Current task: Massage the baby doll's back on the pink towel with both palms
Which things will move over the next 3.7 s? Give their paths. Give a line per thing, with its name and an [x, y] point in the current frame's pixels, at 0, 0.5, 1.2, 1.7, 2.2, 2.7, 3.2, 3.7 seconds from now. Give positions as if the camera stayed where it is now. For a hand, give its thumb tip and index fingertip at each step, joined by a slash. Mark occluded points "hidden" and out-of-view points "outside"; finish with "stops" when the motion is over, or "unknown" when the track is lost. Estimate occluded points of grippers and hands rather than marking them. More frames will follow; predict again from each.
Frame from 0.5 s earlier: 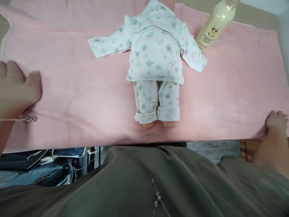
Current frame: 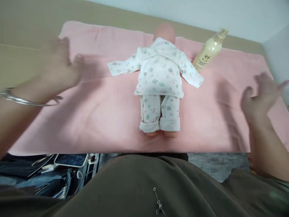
left hand: [95, 53]/[75, 35] [152, 26]/[151, 20] [156, 47]/[161, 42] [157, 49]/[164, 47] [156, 50]/[163, 47] [154, 52]/[159, 48] [160, 54]/[163, 49] [161, 58]/[158, 44]
right hand: [236, 86]/[238, 75] [158, 57]/[153, 49] [162, 57]/[160, 47] [161, 57]/[158, 48] [161, 58]/[158, 49] [163, 54]/[164, 45] [164, 56]/[166, 48] [167, 59]/[168, 50]

